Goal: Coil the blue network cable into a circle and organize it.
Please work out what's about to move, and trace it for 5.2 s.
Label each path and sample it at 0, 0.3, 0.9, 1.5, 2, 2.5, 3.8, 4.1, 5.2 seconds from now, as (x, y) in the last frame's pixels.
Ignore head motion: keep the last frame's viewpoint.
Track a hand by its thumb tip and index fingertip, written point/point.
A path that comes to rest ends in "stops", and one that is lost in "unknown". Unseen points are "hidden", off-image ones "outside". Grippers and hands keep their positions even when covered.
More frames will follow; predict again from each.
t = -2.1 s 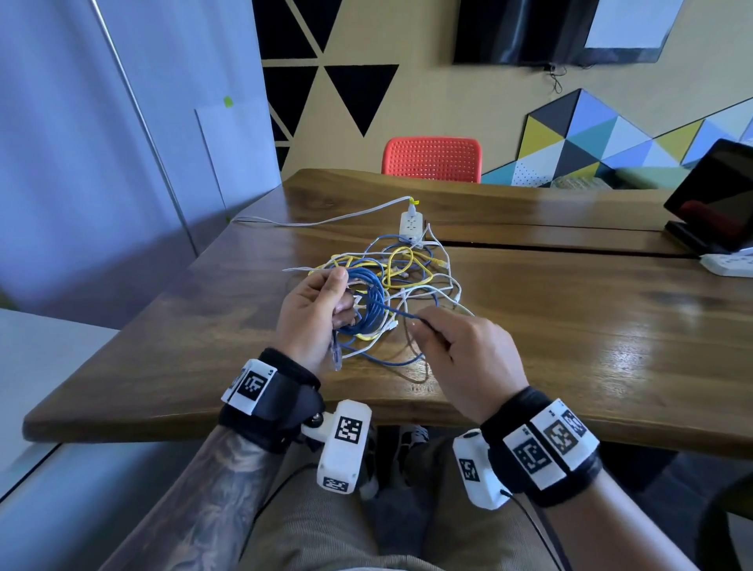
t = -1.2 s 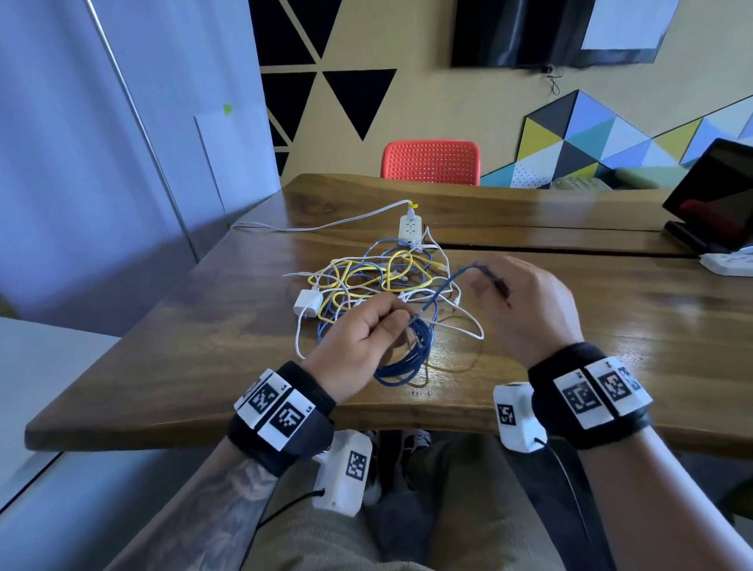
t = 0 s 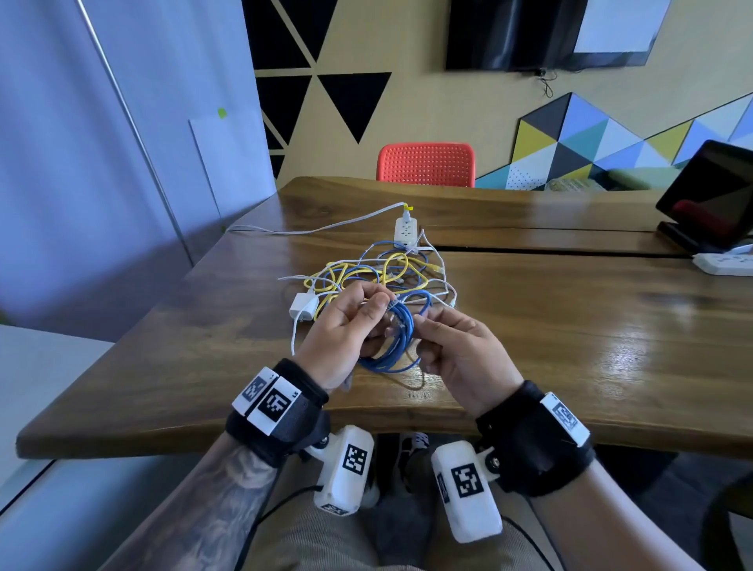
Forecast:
blue network cable: (392, 337) (396, 342) (388, 330) (379, 347) (381, 354) (389, 351) (367, 314) (360, 306) (262, 305)
left hand: (382, 299)/(393, 305) (387, 303)/(398, 309) (376, 290)/(388, 297) (400, 332)/(390, 318) (398, 318)/(394, 319) (389, 313)/(394, 313) (354, 295)/(365, 284) (341, 303)/(355, 280) (248, 309)/(256, 301)
right hand: (413, 320)/(418, 327) (405, 326)/(388, 335) (391, 323)/(402, 286) (415, 314)/(406, 315) (400, 339)/(387, 304) (403, 327)/(393, 300) (376, 329)/(378, 312) (374, 314)/(376, 306) (287, 309)/(272, 292)

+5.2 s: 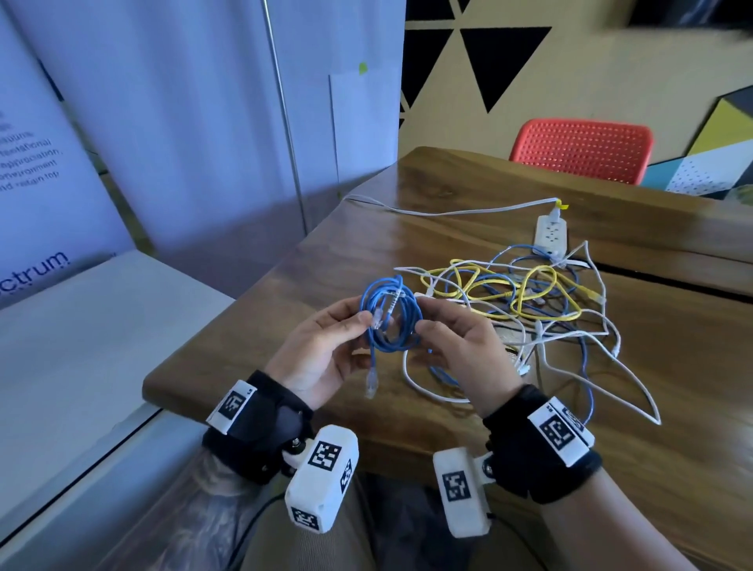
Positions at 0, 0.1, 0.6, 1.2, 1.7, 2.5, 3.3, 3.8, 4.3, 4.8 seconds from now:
blue network cable: (391, 314) (394, 318) (475, 349) (570, 369) (586, 389) (594, 387) (615, 383) (600, 418) (583, 409) (529, 325)
left hand: (376, 317)/(384, 306) (374, 319)/(385, 309) (459, 321)/(473, 321) (573, 343)/(569, 345) (596, 362)/(576, 371) (605, 367)/(606, 340) (588, 353)/(608, 353) (591, 374)/(601, 374) (573, 379)/(576, 374) (504, 311)/(520, 313)
right hand: (417, 323)/(406, 302) (420, 327)/(408, 300) (466, 335)/(463, 320) (621, 293)/(626, 317) (641, 331)/(622, 333) (604, 383)/(602, 365) (633, 361)/(598, 349) (654, 358)/(634, 360) (624, 336)/(625, 339) (559, 348)/(537, 330)

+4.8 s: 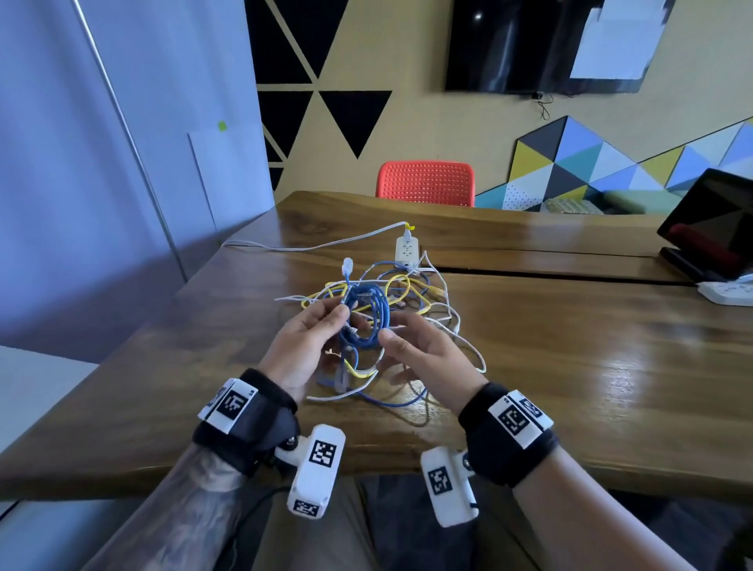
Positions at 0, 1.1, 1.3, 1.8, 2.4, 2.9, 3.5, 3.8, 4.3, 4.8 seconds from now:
blue network cable: (366, 316) (263, 324) (260, 321) (268, 314) (259, 299) (257, 300) (240, 316) (243, 330) (266, 297) (379, 331)
left hand: (346, 309)/(358, 308) (246, 338)/(250, 318) (248, 335)/(246, 310) (264, 329)/(260, 302) (261, 330)/(245, 291) (261, 331)/(248, 292) (220, 330)/(224, 317) (217, 333)/(214, 325) (261, 294)/(253, 279) (364, 337)/(369, 316)
right hand: (381, 326)/(378, 320) (261, 331)/(278, 314) (264, 330)/(275, 302) (265, 318)/(268, 316) (253, 325)/(262, 320) (248, 325)/(257, 310) (245, 298)/(254, 298) (238, 311)/(250, 312) (269, 307)/(271, 291) (390, 338)/(402, 324)

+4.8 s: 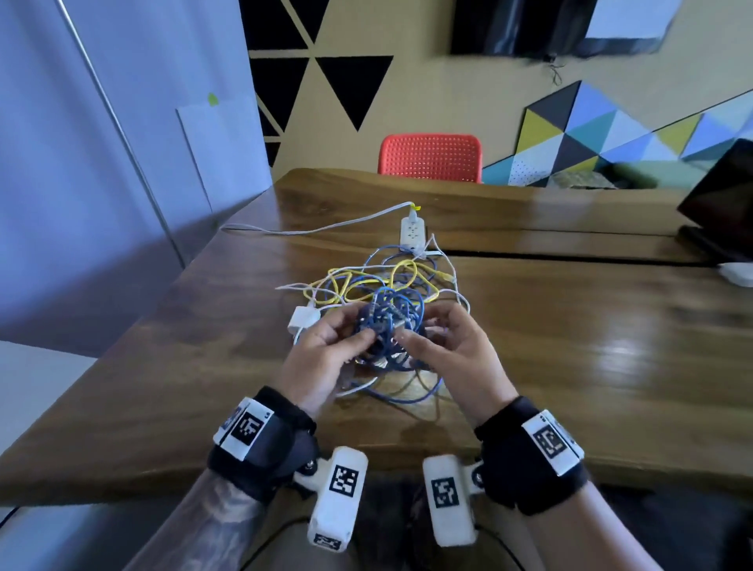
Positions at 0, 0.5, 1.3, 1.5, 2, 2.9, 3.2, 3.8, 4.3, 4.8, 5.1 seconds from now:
blue network cable: (389, 327) (448, 373) (430, 372) (425, 373) (424, 383) (421, 373) (419, 377) (437, 390) (444, 381) (460, 414) (466, 414)
left hand: (373, 335)/(378, 311) (432, 382)/(444, 356) (416, 357)/(428, 365) (414, 364)/(423, 365) (415, 364)/(426, 373) (416, 365)/(423, 363) (413, 364)/(417, 355) (422, 357)/(434, 351) (414, 343)/(427, 339) (459, 360)/(461, 345) (459, 370)/(444, 335)
right hand: (401, 335)/(413, 319) (463, 375)/(467, 350) (454, 374)/(466, 366) (423, 407)/(430, 382) (437, 399)/(428, 391) (419, 402)/(436, 400) (429, 390)/(443, 381) (466, 361)/(470, 373) (503, 340)/(510, 353) (507, 337)/(506, 346) (514, 336)/(511, 346)

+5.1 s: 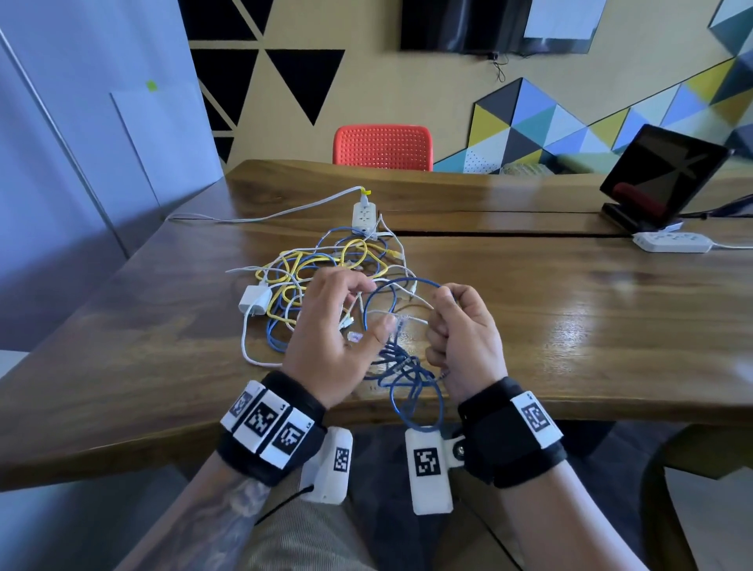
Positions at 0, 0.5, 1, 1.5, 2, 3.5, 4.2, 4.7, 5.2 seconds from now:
blue network cable: (402, 363) (415, 342) (391, 375) (377, 348) (366, 339) (392, 348) (370, 358) (395, 339) (397, 349)
left hand: (390, 319)/(376, 289) (311, 286)/(326, 297) (277, 265)/(303, 256) (318, 294)/(339, 326) (297, 294)/(320, 325) (357, 323)/(373, 341) (322, 293)/(336, 324) (383, 353)/(394, 320) (366, 355)/(387, 333)
right hand: (442, 290)/(439, 298) (475, 300)/(468, 304) (446, 309)/(433, 311) (416, 321)/(430, 301) (407, 339)/(417, 343) (415, 334)/(413, 332) (399, 356)/(440, 393) (415, 340)/(441, 362) (424, 341)/(407, 317)

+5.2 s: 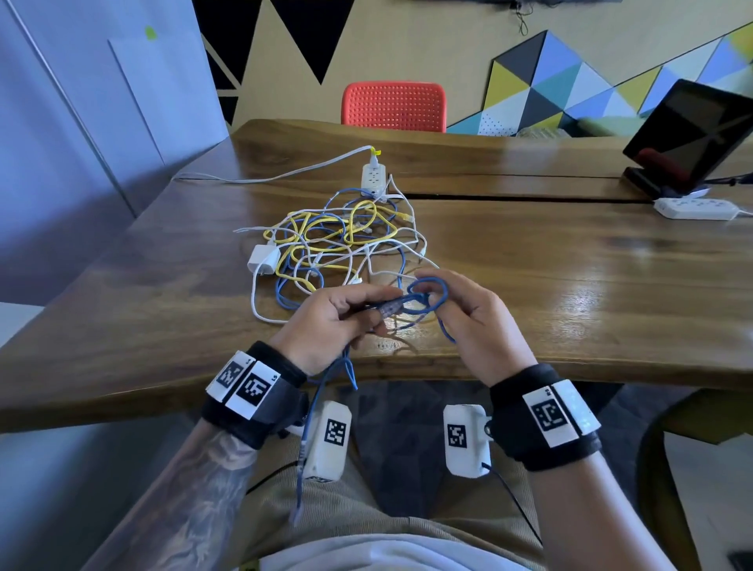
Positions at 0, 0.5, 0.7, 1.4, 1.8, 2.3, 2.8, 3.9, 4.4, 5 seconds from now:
blue network cable: (406, 306) (388, 319) (374, 312) (401, 314) (405, 307) (407, 303) (408, 315) (415, 324) (416, 320) (371, 297)
left hand: (375, 312)/(397, 290) (364, 277)/(379, 294) (349, 264)/(357, 288) (393, 300)/(380, 309) (389, 288)/(372, 313) (397, 317)/(407, 312) (412, 325)/(419, 299) (412, 325)/(399, 317) (412, 301)/(413, 297) (344, 270)/(348, 271)
right hand: (434, 299)/(417, 275) (414, 313)/(410, 309) (402, 310)/(395, 315) (427, 306)/(438, 303) (435, 284)/(449, 296) (434, 281)/(442, 287) (434, 280)/(446, 305) (453, 288)/(459, 307) (453, 286)/(465, 306) (473, 268)/(485, 289)

